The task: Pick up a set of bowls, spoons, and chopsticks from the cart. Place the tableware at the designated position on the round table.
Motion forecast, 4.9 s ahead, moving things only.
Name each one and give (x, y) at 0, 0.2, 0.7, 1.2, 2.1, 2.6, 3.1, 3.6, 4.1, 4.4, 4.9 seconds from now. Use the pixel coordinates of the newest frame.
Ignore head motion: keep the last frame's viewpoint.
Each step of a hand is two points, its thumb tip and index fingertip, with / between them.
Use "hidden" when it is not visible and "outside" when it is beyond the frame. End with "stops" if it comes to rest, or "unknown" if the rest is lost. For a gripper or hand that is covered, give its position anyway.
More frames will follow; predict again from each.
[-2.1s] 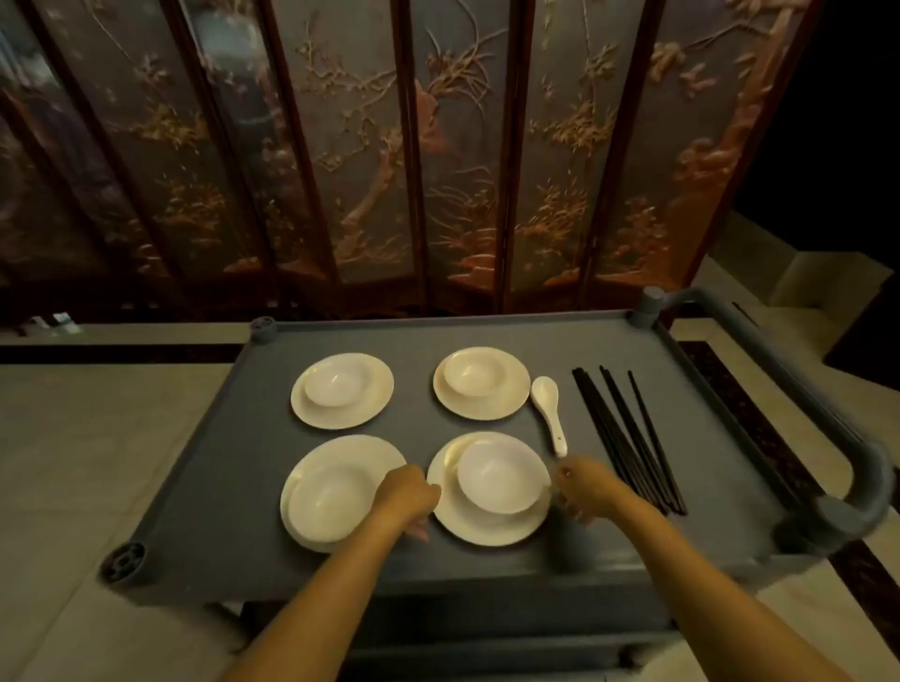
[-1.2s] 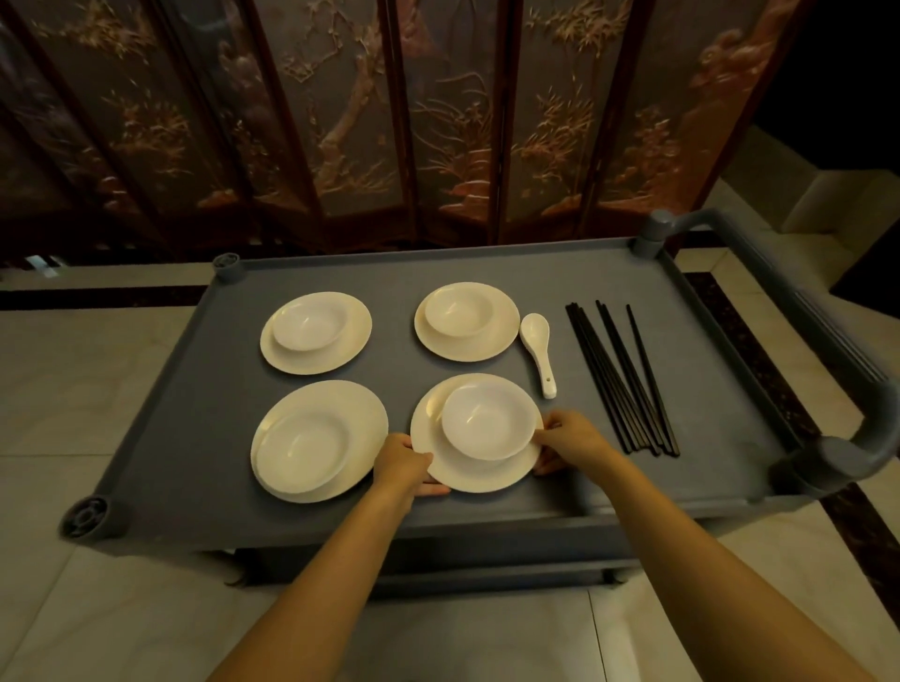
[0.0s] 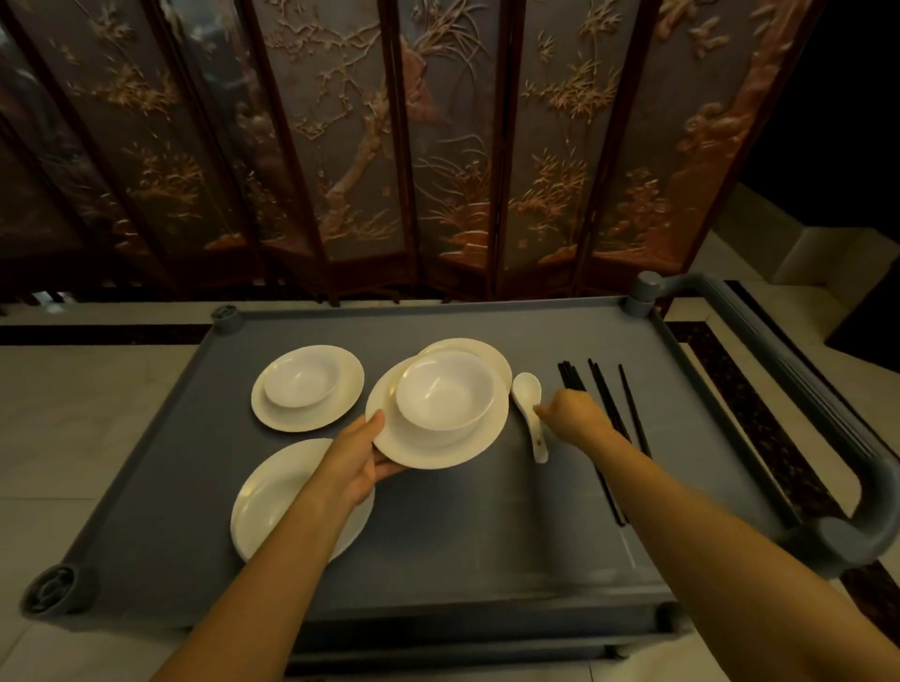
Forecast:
white bowl and plate set: (439, 406) (429, 397) (442, 390) (469, 375) (480, 391) (537, 382) (730, 413) outside hidden hidden hidden
white ceramic spoon: (530, 411) (527, 406) (533, 392) (644, 411) (619, 427) (708, 389) outside outside hidden hidden hidden
pair of black chopsticks: hidden hidden hidden hidden (632, 438) (697, 385) outside outside hidden hidden hidden
left hand: (386, 410)/(391, 399) (379, 399)/(383, 390) (395, 390)/(400, 382) (418, 379)/(426, 371) (431, 391)/(437, 384) (485, 378)/(488, 369) (662, 386)/(672, 381) outside unknown
right hand: (535, 404)/(555, 424) (518, 421)/(541, 427) (552, 416)/(559, 416) (657, 433)/(669, 445) (636, 453)/(641, 455) (704, 418)/(706, 424) (868, 431)/(853, 439) outside unknown

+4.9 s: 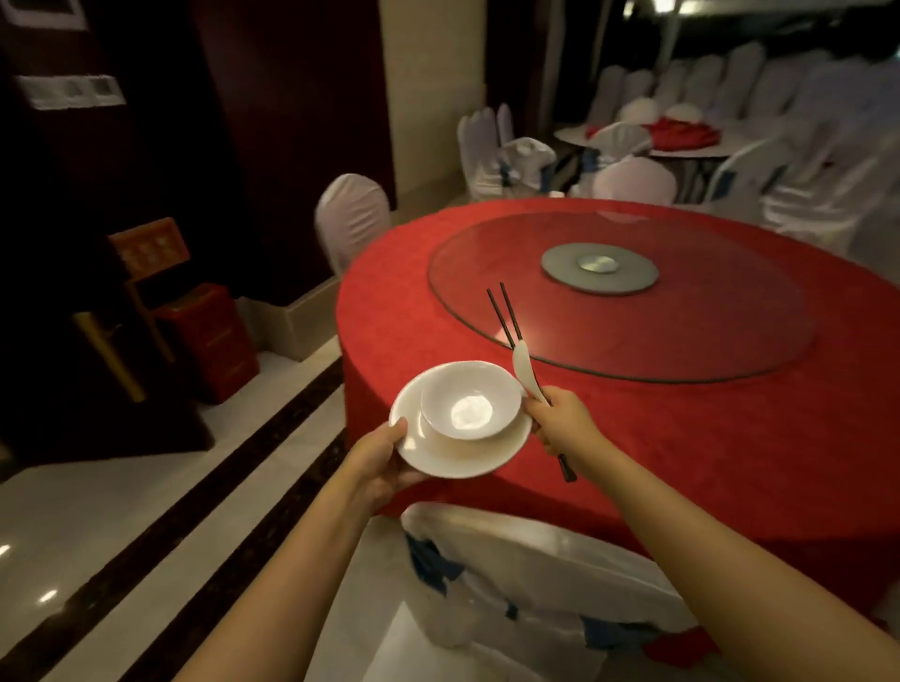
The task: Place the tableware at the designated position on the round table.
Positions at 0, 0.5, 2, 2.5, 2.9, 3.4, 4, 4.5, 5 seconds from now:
white bowl and plate set: (463, 418) (534, 410) (554, 430) (556, 422) stops
white ceramic spoon: (527, 371) (567, 353) (584, 378) (627, 370) (624, 343) (619, 364) (607, 376) stops
pair of black chopsticks: (532, 382) (578, 375) (591, 394) (623, 384) (616, 355) (604, 392) (599, 406) stops
left hand: (409, 421)/(418, 421) (494, 401)/(501, 402) (530, 418)/(529, 418) (573, 430)/(578, 438) (612, 448)/(611, 455) (599, 469)/(604, 473) (594, 481)/(598, 489) (590, 479)/(594, 486) (582, 478)/(586, 492)
right hand: (528, 402)/(531, 415) (580, 405)/(578, 416) (587, 429)/(590, 435) (621, 417)/(605, 419) (609, 397)/(591, 402) (602, 411)/(605, 416) (595, 419)/(594, 431) (600, 417)/(605, 432) (605, 414)/(605, 436)

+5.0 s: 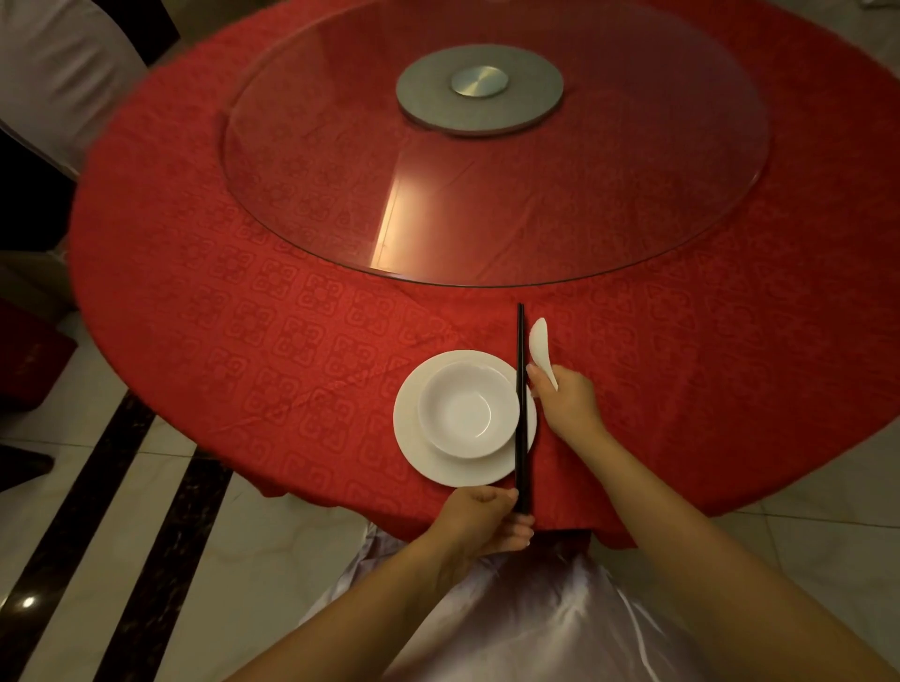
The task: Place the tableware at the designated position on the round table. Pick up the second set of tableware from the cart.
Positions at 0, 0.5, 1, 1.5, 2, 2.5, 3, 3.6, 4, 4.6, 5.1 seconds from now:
white ceramic spoon: (541, 352) (501, 380) (468, 420) (449, 479) (449, 479) hidden hidden hidden hidden hidden hidden
left hand: (518, 491)/(528, 502) (413, 403)/(398, 395) (419, 410)/(425, 411) (369, 386)/(360, 383) (142, 494)/(129, 472) outside unknown
right hand: (533, 365)/(538, 393) (522, 391)/(513, 375) (505, 411)/(494, 387) (468, 404)/(477, 352) (204, 487)/(227, 416) outside unknown

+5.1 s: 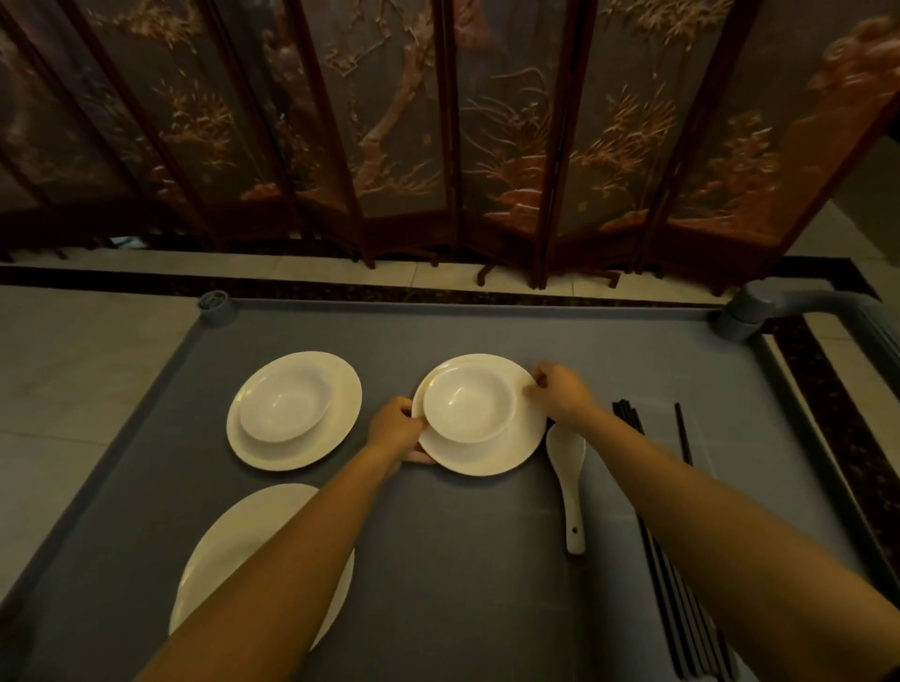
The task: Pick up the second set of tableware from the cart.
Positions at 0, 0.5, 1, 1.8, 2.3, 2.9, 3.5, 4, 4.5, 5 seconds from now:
white bowl and plate set: (478, 412) (485, 395) (496, 396) (470, 440) (467, 444) (492, 445) (516, 440) (520, 442) (616, 463) outside
white ceramic spoon: (568, 480) (568, 480) (568, 480) (569, 480) (570, 471) (673, 546) (662, 534) (661, 528) (881, 568) hidden
pair of black chopsticks: hidden hidden hidden hidden hidden hidden (680, 540) (683, 537) (857, 561) outside
left hand: (437, 418)/(426, 412) (442, 389)/(448, 383) (453, 385)/(460, 375) (420, 429)/(430, 417) (418, 432)/(428, 421) (441, 434)/(450, 420) (461, 429)/(472, 415) (464, 428)/(476, 416) (547, 435)/(564, 422) outside
right hand: (527, 386)/(533, 392) (538, 355)/(538, 365) (530, 333)/(542, 336) (569, 459)/(595, 469) (575, 476)/(595, 486) (700, 572)/(723, 577) (675, 563)/(695, 564) (678, 558)/(686, 556) (860, 602)/(834, 601) outside

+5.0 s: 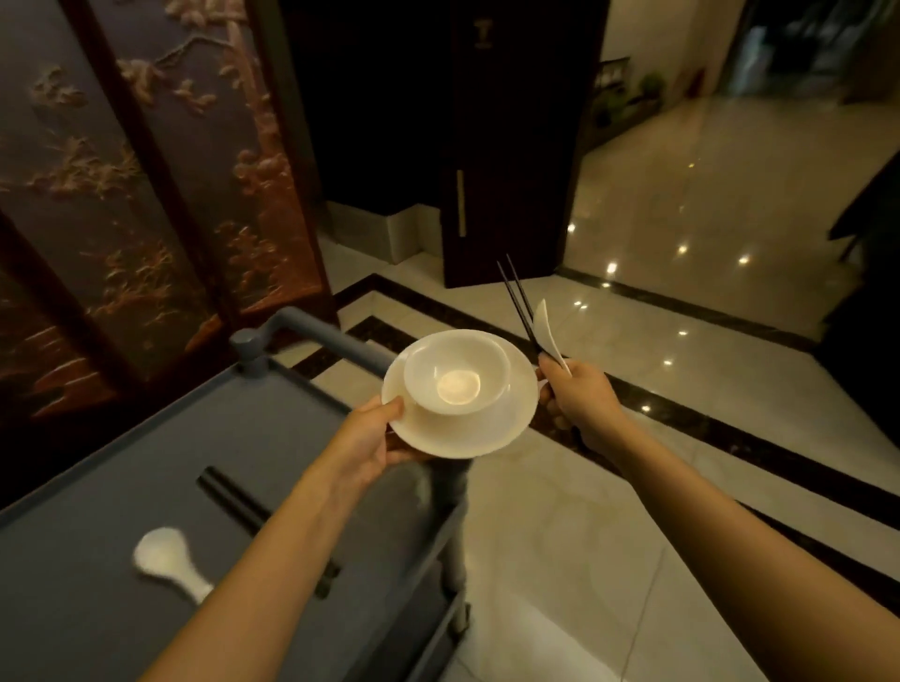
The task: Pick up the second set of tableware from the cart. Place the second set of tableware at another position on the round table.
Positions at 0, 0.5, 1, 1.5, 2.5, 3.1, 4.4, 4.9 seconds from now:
white bowl and plate set: (460, 391) (724, 330) outside outside outside outside outside outside
white ceramic spoon: (548, 335) (839, 292) outside outside outside outside outside outside
pair of black chopsticks: (540, 346) (822, 310) outside outside outside outside outside outside
left hand: (403, 398)/(410, 387) (668, 322)/(674, 320) (880, 276)/(879, 281) outside outside outside unknown
right hand: (540, 355)/(527, 381) (801, 323)/(791, 339) outside outside outside outside outside outside

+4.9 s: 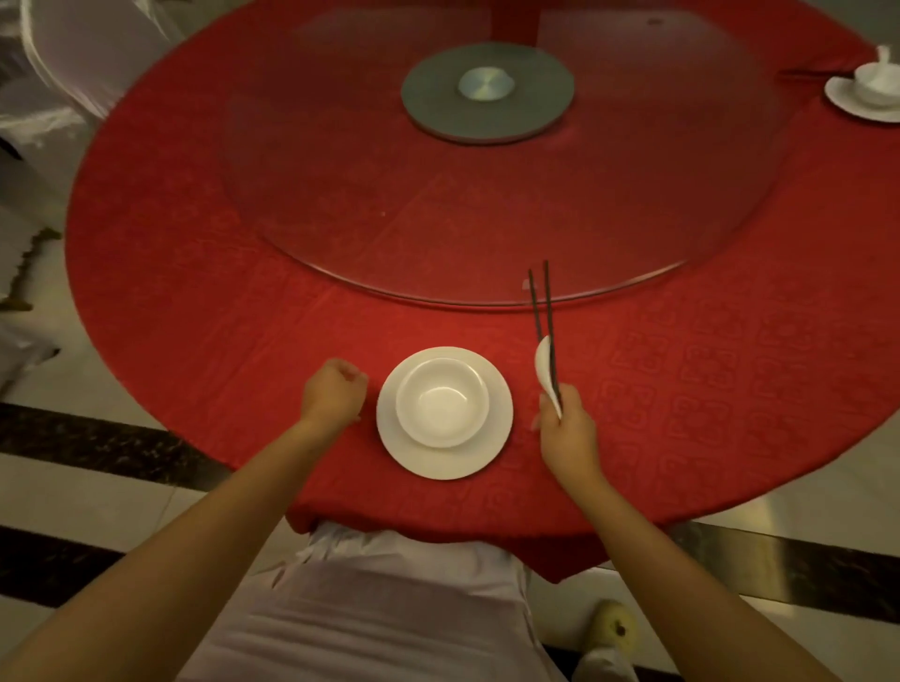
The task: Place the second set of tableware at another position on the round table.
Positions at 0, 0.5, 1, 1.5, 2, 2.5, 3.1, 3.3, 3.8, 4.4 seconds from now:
white ceramic spoon: (547, 374) (584, 319) (571, 330) (508, 362) (508, 367) (506, 369) (510, 368) (522, 367) (469, 385) (459, 402)
pair of black chopsticks: (550, 361) (563, 311) (554, 356) (502, 408) (496, 415) stops
left hand: (361, 376)/(353, 374) (523, 400)/(540, 418) (528, 454)/(535, 474) (491, 493)/(506, 504) (486, 488)/(503, 500) (484, 481)/(504, 495) (483, 484)/(502, 498) (474, 482)/(485, 501) (393, 382)/(384, 377) (394, 390)/(396, 389)
right hand: (543, 397)/(537, 399) (549, 321)/(541, 330) (553, 347)/(535, 354) (499, 386)/(499, 390) (500, 387)/(500, 376) (504, 387)/(497, 387) (508, 383)/(501, 384) (517, 379)/(512, 389) (488, 394)/(478, 369) (480, 412)/(480, 385)

